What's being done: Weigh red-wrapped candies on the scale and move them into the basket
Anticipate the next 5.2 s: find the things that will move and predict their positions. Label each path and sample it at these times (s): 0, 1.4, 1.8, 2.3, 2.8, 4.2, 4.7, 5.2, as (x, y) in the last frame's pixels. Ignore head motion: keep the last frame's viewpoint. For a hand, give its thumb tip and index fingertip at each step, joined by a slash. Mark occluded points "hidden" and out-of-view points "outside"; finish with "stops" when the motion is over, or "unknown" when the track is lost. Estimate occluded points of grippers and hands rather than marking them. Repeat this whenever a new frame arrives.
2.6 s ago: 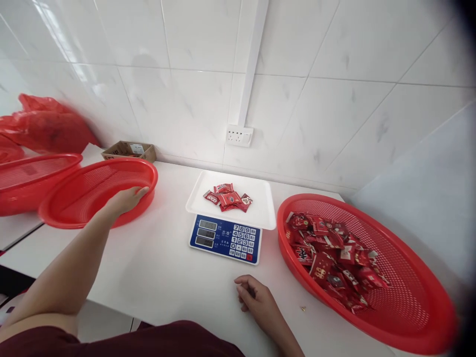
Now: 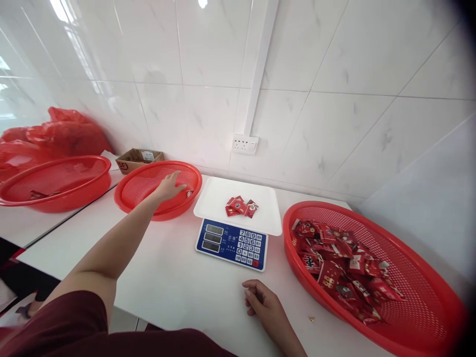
small red and white candy: (232, 201) (232, 201) (232, 201) (245, 196) hidden hidden hidden hidden
left hand: (190, 185)/(186, 176) (210, 184)/(203, 176) (243, 215)/(248, 206) (242, 194)/(246, 196) (253, 209)/(257, 203) (227, 218)/(233, 213) (241, 261)/(254, 262) (226, 233)/(235, 227)
right hand: (245, 289)/(242, 288) (244, 290)/(242, 288) (246, 288)/(243, 286) (245, 289)/(242, 287) (245, 289)/(242, 287) (277, 285)/(268, 275) (325, 284)/(310, 256) (338, 238)/(338, 241)

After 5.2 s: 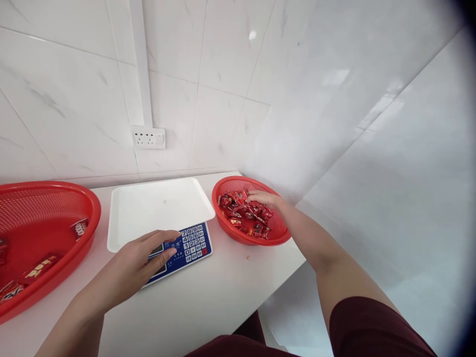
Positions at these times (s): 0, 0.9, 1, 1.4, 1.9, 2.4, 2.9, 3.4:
red packet with white cartoon print: hidden (227, 205) (210, 222) (176, 225) (146, 215) (139, 213) stops
plain red candy packet: hidden hidden (225, 215) (199, 246) (189, 224) (178, 229) (235, 203) hidden
left hand: (172, 251)/(178, 237) (189, 243)/(189, 222) (191, 239)/(191, 219) (173, 230)/(173, 225) (145, 217)/(135, 204) (174, 231)/(171, 216) (174, 229)/(169, 213) (181, 240)/(181, 228)
right hand: (246, 201)/(246, 202) (238, 207)/(239, 198) (223, 221)/(225, 213) (183, 226)/(188, 230) (179, 209)/(177, 204) (178, 230)/(180, 208) (237, 201)/(236, 196) unknown

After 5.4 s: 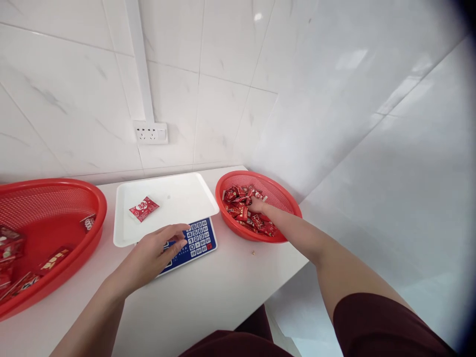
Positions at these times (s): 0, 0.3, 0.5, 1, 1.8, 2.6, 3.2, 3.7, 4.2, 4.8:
small dark red candy: hidden hidden hidden hidden (181, 205) (180, 195) (175, 208) stops
dark red packet with white label: hidden hidden hidden hidden (170, 237) (126, 230) (115, 235) (215, 273) (186, 265) (165, 220)
left hand: (183, 240)/(188, 230) (184, 240)/(188, 230) (184, 240)/(188, 229) (184, 241)/(189, 231) (167, 215)/(177, 214) (118, 206)/(120, 204) (116, 207)/(123, 202) (221, 278)/(222, 279) (191, 258)/(186, 259) (178, 218)/(173, 216)

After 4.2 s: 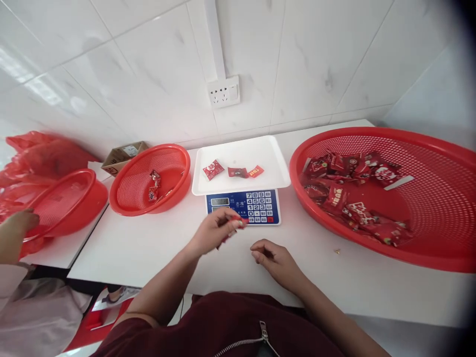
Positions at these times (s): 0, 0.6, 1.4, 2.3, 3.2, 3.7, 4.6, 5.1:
dark red packet with white label: (235, 224) (221, 180) (262, 243) (244, 249) (230, 250) (233, 252) (238, 255) hidden
red packet with gold floral pattern: hidden hidden hidden hidden (328, 160) (239, 205) (217, 179) (217, 179)
square red packet with black character: hidden hidden hidden hidden (345, 171) (280, 228) (265, 257) (260, 262)
left hand: (239, 220)/(237, 220) (232, 180)/(229, 178) (270, 235)/(274, 220) (253, 246)/(255, 234) (238, 236)/(243, 233) (227, 203)/(225, 219) (257, 262)/(254, 250) (256, 252)/(254, 253)
right hand: (254, 251)/(252, 253) (257, 248)/(254, 252) (382, 210)/(367, 190) (329, 181)/(325, 179) (349, 156)/(339, 155) (288, 232)/(277, 212) (263, 259)/(254, 231) (262, 259)/(249, 235)

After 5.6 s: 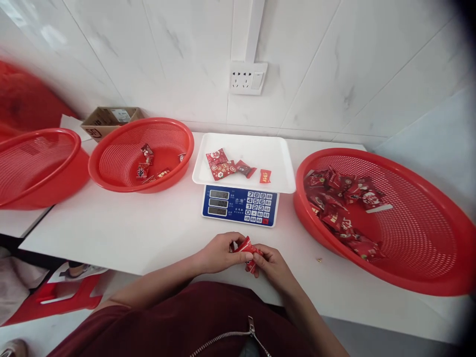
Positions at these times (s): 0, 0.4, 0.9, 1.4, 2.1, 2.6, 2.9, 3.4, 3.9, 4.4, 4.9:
small orange-red candy: (266, 177) (266, 177) (266, 177) (266, 177) (260, 162) (253, 161) stops
dark red packet with white label: hidden hidden hidden hidden hidden hidden (222, 248) (232, 239) (232, 240) (261, 229) (343, 215)
square red packet with black character: (249, 255) (245, 243) (240, 148) (234, 150) stops
left hand: (252, 254)/(249, 251) (246, 237)/(242, 240) (237, 144)/(235, 147) (226, 155)/(216, 152) (265, 180)/(254, 176) (188, 157)/(199, 171) (229, 235)/(230, 233) (238, 234)/(238, 229) (241, 239)/(238, 239) (240, 240)/(244, 238) (247, 252)/(249, 248)
right hand: (251, 253)/(246, 258) (258, 248)/(248, 242) (255, 249)/(246, 238) (252, 252)/(244, 242) (253, 251)/(245, 240) (252, 251)/(245, 241) (226, 266)/(231, 254) (238, 243)/(234, 243) (232, 247)/(234, 257) (260, 241)/(256, 245) (345, 222)/(338, 212)

